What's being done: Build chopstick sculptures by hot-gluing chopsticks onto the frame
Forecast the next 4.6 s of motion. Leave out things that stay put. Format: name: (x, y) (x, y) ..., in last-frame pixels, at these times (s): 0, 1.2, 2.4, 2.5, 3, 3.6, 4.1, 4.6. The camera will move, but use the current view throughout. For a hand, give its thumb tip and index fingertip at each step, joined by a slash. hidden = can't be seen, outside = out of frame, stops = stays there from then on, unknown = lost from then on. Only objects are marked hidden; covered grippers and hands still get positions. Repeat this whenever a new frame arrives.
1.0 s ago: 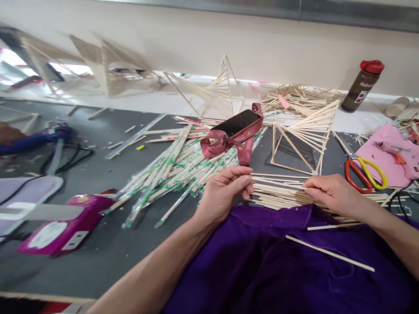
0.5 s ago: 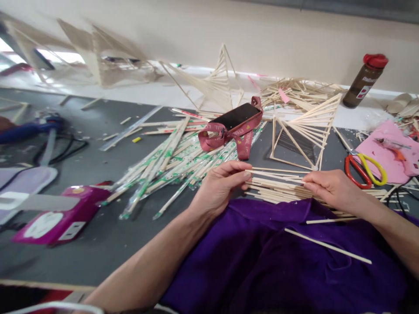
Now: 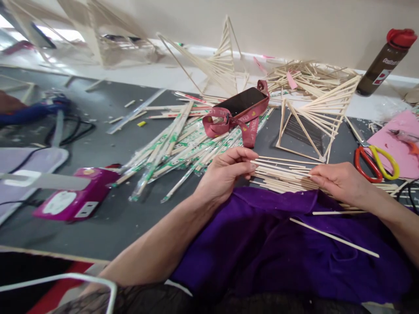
bare wooden chopstick: (282, 169) (273, 169) (275, 171) (276, 171) (268, 163) (275, 165) stops
left hand: (257, 167)/(255, 159) (282, 170)/(278, 172) (287, 171)/(281, 174) (287, 172)/(281, 173) (276, 165)/(273, 165) (270, 157)/(263, 155) (270, 157)/(260, 152) (270, 159)/(265, 154)
right hand: (312, 178)/(312, 186) (304, 184)/(302, 193) (307, 192)/(310, 204) (308, 192)/(311, 203) (304, 183)/(305, 191) (311, 186)/(314, 195) (312, 171)/(315, 180) (309, 177)/(305, 180)

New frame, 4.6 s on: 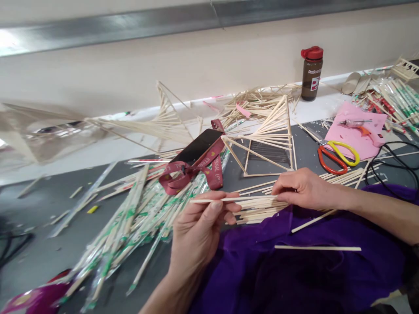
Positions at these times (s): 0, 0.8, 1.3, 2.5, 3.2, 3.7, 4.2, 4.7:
bare wooden chopstick: (234, 200) (258, 138) (263, 148) (261, 149) stops
left hand: (223, 202)/(223, 196) (223, 151)/(214, 135) (228, 153)/(222, 141) (231, 144)/(229, 141) stops
right hand: (277, 198)/(275, 202) (296, 146)/(295, 150) (294, 151)/(289, 156) (288, 157)/(291, 157) (289, 159)/(288, 156) (289, 159)/(290, 160) stops

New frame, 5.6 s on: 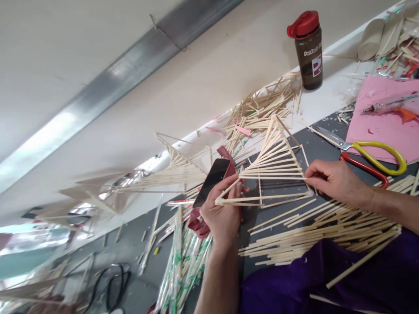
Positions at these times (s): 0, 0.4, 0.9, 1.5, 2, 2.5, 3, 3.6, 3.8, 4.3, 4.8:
bare wooden chopstick: (273, 178) (272, 178) (271, 177) (271, 178) (254, 203) outside (310, 294) (313, 289) (313, 288) (312, 289) outside
scissors with red and yellow handles: (355, 153) (355, 153) (355, 153) (355, 153) (355, 153) (355, 153) (355, 153) (355, 151) (358, 146) outside hidden
left hand: (240, 181)/(236, 176) (239, 182)/(233, 175) (241, 179)/(236, 175) (241, 178)/(237, 175) (198, 200)/(190, 192) (337, 275)/(326, 270) (332, 247)/(322, 244) (337, 247)/(325, 243) (336, 246)/(324, 242) (327, 245)/(318, 240) (215, 313)/(233, 264)
right hand: (307, 180)/(309, 183) (307, 180)/(309, 183) (307, 179)/(308, 182) (309, 179)/(310, 184) (316, 202)/(319, 200) (335, 258)/(334, 267) (329, 227)/(324, 228) (367, 152)/(366, 145) (365, 142)/(369, 132) outside (333, 298)/(284, 213)

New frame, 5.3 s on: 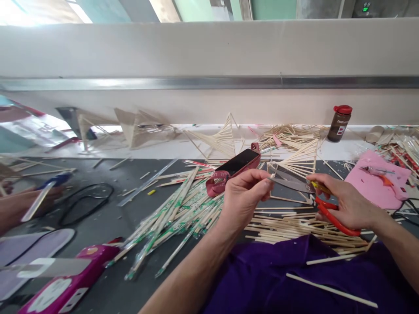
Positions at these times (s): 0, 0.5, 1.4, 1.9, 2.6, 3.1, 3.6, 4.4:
bare wooden chopstick: (270, 181) (275, 186) (288, 201) (290, 203) (287, 191) (287, 189) (289, 197) (287, 193)
scissors with red and yellow handles: (316, 194) (314, 199) (310, 205) (309, 206) (311, 199) stops
left hand: (275, 181)/(270, 181) (278, 188)/(273, 185) (292, 200)/(288, 200) (297, 202)/(291, 202) (294, 196)/(286, 190) (288, 192)/(285, 196) (289, 196)/(291, 199) (288, 195)/(288, 196)
right hand: (315, 212)/(306, 182) (310, 219)/(302, 187) (303, 238)/(298, 186) (300, 231)/(294, 188) (311, 206)/(300, 184) (310, 207)/(300, 185) (300, 223)/(300, 185) (311, 209)/(301, 187)

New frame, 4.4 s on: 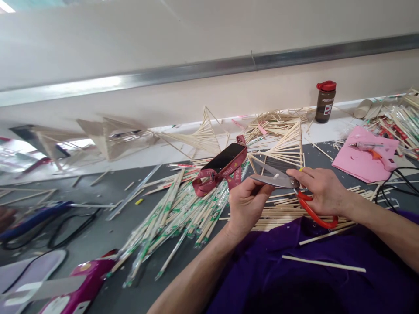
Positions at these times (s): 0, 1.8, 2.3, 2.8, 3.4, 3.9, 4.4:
bare wooden chopstick: (272, 181) (268, 184) (269, 204) (269, 178) (264, 212) (267, 180) (265, 205)
scissors with red and yellow handles: (299, 186) (300, 188) (308, 190) (304, 185) (310, 189) (305, 186) (309, 186)
left hand: (272, 183)/(273, 185) (270, 183)/(268, 192) (285, 196)/(265, 218) (271, 182)/(271, 191) (281, 197)/(259, 214) (267, 181)/(269, 191) (277, 186)/(271, 208)
right hand: (300, 193)/(287, 174) (303, 195)/(288, 179) (310, 197)/(295, 191) (306, 191)/(294, 177) (314, 196)/(298, 192) (308, 191)/(294, 177) (314, 193)/(297, 188)

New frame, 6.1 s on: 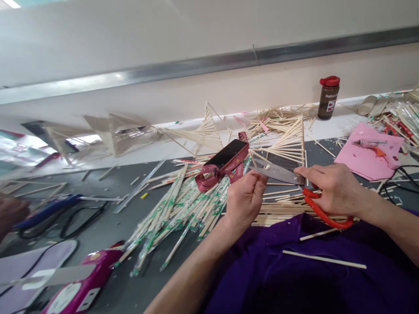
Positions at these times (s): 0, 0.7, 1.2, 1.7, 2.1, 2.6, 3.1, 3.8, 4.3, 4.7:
bare wooden chopstick: (264, 174) (262, 205) (265, 172) (260, 203) (268, 171) (264, 175) (264, 169) (273, 182) (273, 183) (271, 178)
scissors with red and yellow handles: (304, 183) (312, 183) (307, 180) (314, 183) (311, 177) (311, 178) (308, 177) (306, 183) (308, 183) (304, 183)
left hand: (265, 176)/(263, 189) (271, 184)/(272, 203) (268, 174)/(261, 181) (268, 183)/(267, 194) (273, 173)/(269, 176) (269, 174)/(263, 181) (268, 170)/(266, 174) (278, 181)/(276, 192) (279, 182)/(278, 192) (274, 180)/(270, 190)
right hand: (309, 189)/(295, 174) (317, 189)/(304, 187) (310, 185)/(298, 180) (319, 188)/(304, 185) (316, 181)/(304, 178) (316, 184)/(305, 184) (311, 180)/(301, 177) (300, 203)/(294, 178) (304, 200)/(296, 181) (301, 196)/(293, 176)

